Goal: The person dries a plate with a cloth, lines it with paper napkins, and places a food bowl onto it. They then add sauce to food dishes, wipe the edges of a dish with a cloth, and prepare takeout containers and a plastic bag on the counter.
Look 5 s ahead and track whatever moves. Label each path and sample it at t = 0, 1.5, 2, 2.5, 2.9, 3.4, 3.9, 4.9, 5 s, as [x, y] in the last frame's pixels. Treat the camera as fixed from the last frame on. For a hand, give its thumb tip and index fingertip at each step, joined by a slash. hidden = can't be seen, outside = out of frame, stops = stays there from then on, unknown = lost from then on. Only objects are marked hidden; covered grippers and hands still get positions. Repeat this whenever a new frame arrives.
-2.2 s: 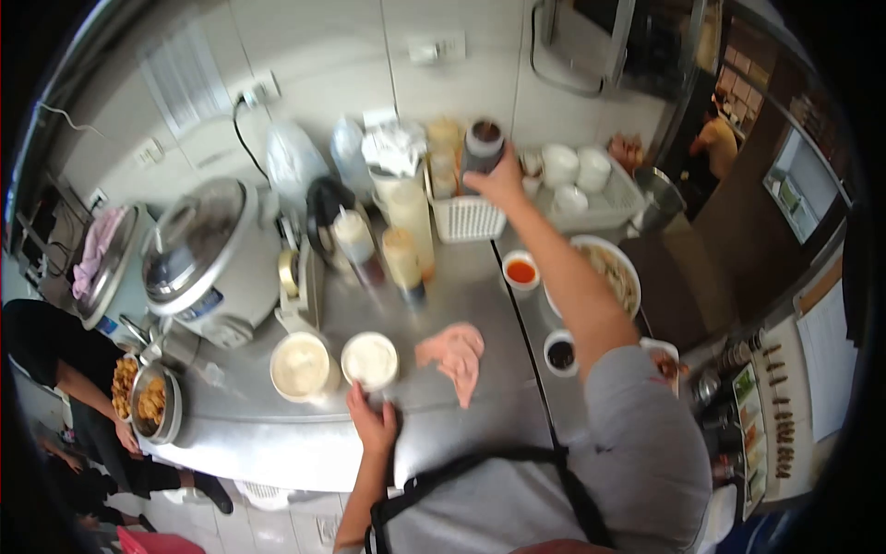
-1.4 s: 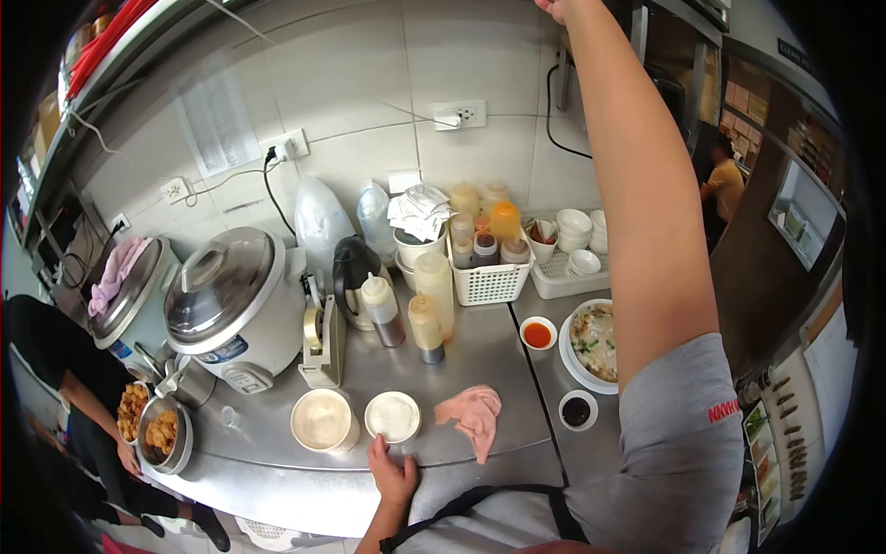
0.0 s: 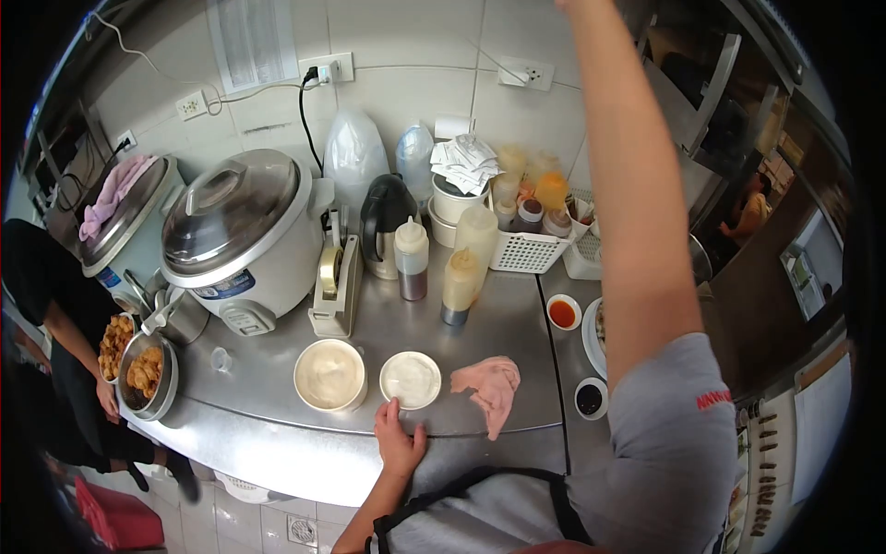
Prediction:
wooden clothespin: hidden hidden hidden hidden [758, 529] [739, 437] [694, 407] stops
left hand: [420, 427]/[394, 400] [431, 424]/[394, 396] [425, 420]/[388, 389] [413, 424]/[398, 394] [407, 428]/[402, 395] [412, 430]/[401, 402] [367, 458]/[335, 435] [349, 486]/[330, 466] [323, 502]/[304, 484]
right hand: outside [624, 305]/[618, 288] [757, 496]/[756, 494] [760, 527]/[760, 528] [762, 526]/[762, 528] [754, 444]/[755, 439] [718, 411]/[717, 409] [496, 392]/[494, 374] [487, 388]/[484, 377]

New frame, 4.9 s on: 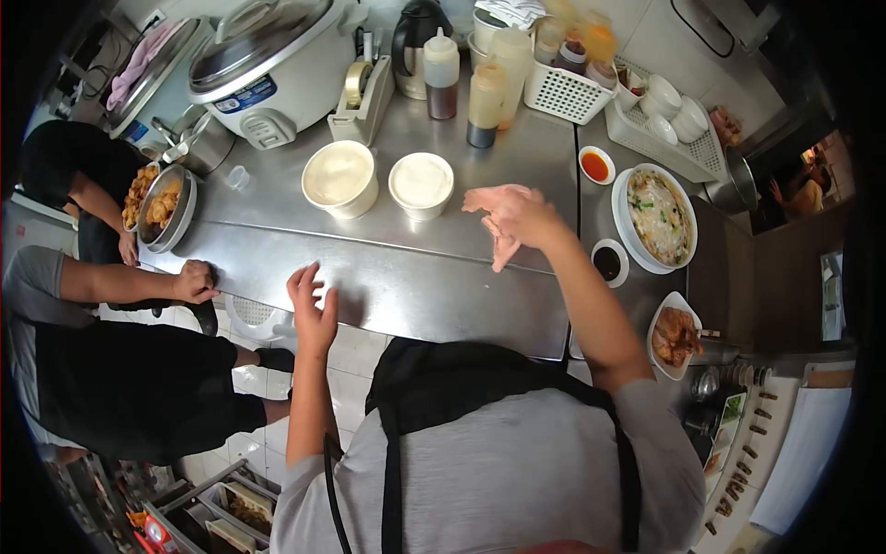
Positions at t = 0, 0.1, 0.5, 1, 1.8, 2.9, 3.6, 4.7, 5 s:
pink cloth: [498, 219] [496, 212] [477, 176] [525, 285] [467, 221] [546, 233] [429, 171] stops
small white lidded takeout cup: [421, 184] [421, 184] [421, 184] [421, 184] [421, 184] [402, 178] [332, 212] [368, 200] [376, 197]
left hand: [333, 291]/[317, 265] [304, 311]/[288, 287] [257, 317]/[244, 294] [203, 301]/[199, 284] [269, 303]/[265, 282] [418, 237]/[434, 186] [349, 270]/[351, 218] [242, 218]/[244, 195] [229, 188]/[220, 166]
right hand: [508, 216]/[510, 198] [500, 211]/[499, 201] [457, 181]/[458, 180] [501, 292]/[506, 287] [459, 237]/[465, 217] [553, 242]/[558, 221] [433, 171]/[433, 159] [332, 178]/[346, 161] [309, 165]/[317, 142]

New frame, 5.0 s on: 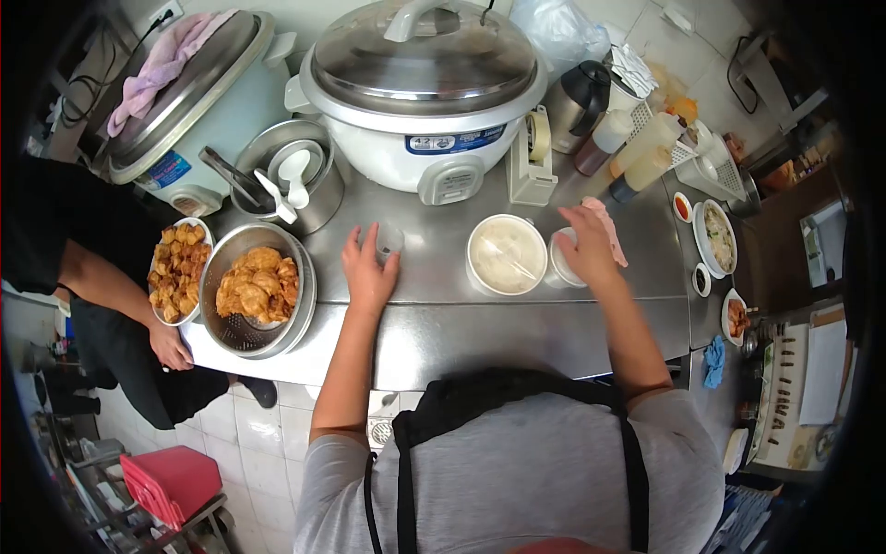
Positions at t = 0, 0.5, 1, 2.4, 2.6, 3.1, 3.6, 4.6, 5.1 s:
small clear plastic sauce cup: [388, 242] hidden hidden [559, 182] stops
left hand: [394, 257]/[376, 227] [404, 258]/[396, 236] [551, 278]/[556, 233] [541, 283]/[525, 255] [541, 282]/[526, 255] [544, 287]/[531, 260] [427, 275]/[403, 250] [428, 280]/[418, 261] [428, 288]/[422, 274]
right hand: [559, 237]/[564, 212] [538, 263]/[539, 240] [558, 239]/[550, 222] [567, 281]/[567, 244] [562, 281]/[562, 245] [567, 284]/[563, 248] [708, 87]/[701, 41] unknown

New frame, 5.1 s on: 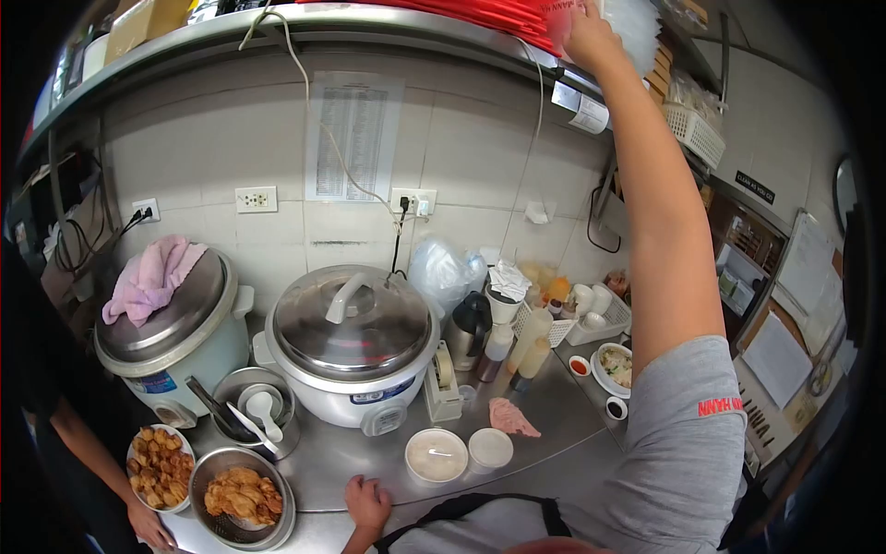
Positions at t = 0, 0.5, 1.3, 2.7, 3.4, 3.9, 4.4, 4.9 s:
red carrier bag: [505, 17] [484, 19] [569, 131] [439, 515] [451, 540] [417, 541] outside [391, 545]
left hand: [383, 492]/[376, 483] [381, 492]/[375, 483] [383, 488]/[372, 477] [458, 552]/[450, 538] [479, 548]/[471, 553] [443, 547]/[440, 553] [432, 540]/[427, 549] [423, 542]/[421, 548]
right hand: [570, 28]/[569, 19] outside [476, 283]/[466, 240] [507, 483]/[501, 456] [476, 547]/[487, 540] outside outside outside/[427, 553]

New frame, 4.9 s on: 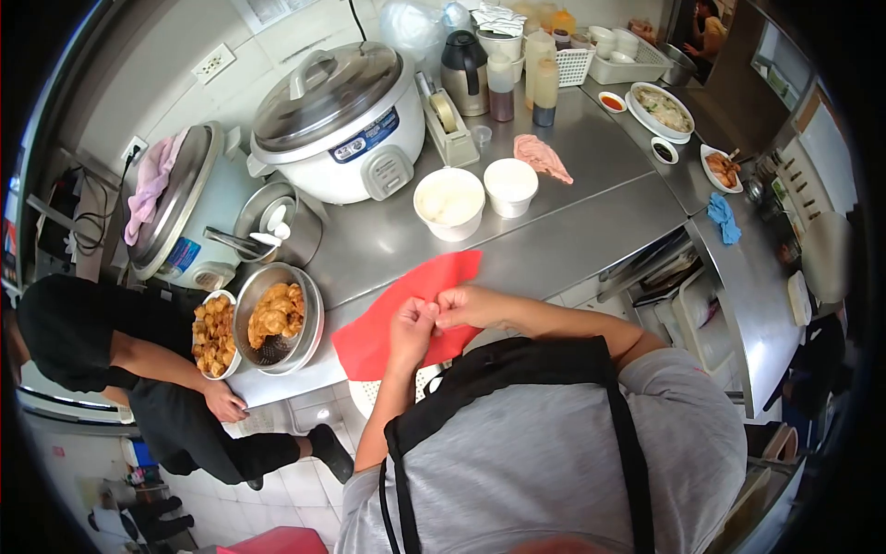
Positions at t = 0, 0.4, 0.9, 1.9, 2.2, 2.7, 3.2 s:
large lidded takeout bowl: [448, 201] [448, 201] [448, 201] [448, 201] [449, 195] [449, 207] [468, 207]
red carrier bag: [406, 316] [415, 307] [411, 296] [447, 278] [448, 267] stops
left hand: [432, 302]/[432, 312] [350, 298]/[342, 296] [380, 299]/[364, 260] [400, 231]/[390, 211] [429, 193]/[404, 197] [432, 209]/[421, 212] [452, 227]/[430, 232]
right hand: [435, 320]/[442, 320] [468, 283]/[471, 277] [432, 220]/[422, 207] [472, 245]/[461, 241] [437, 107]/[438, 104] [416, 77]/[419, 69] [468, 75]/[468, 71]

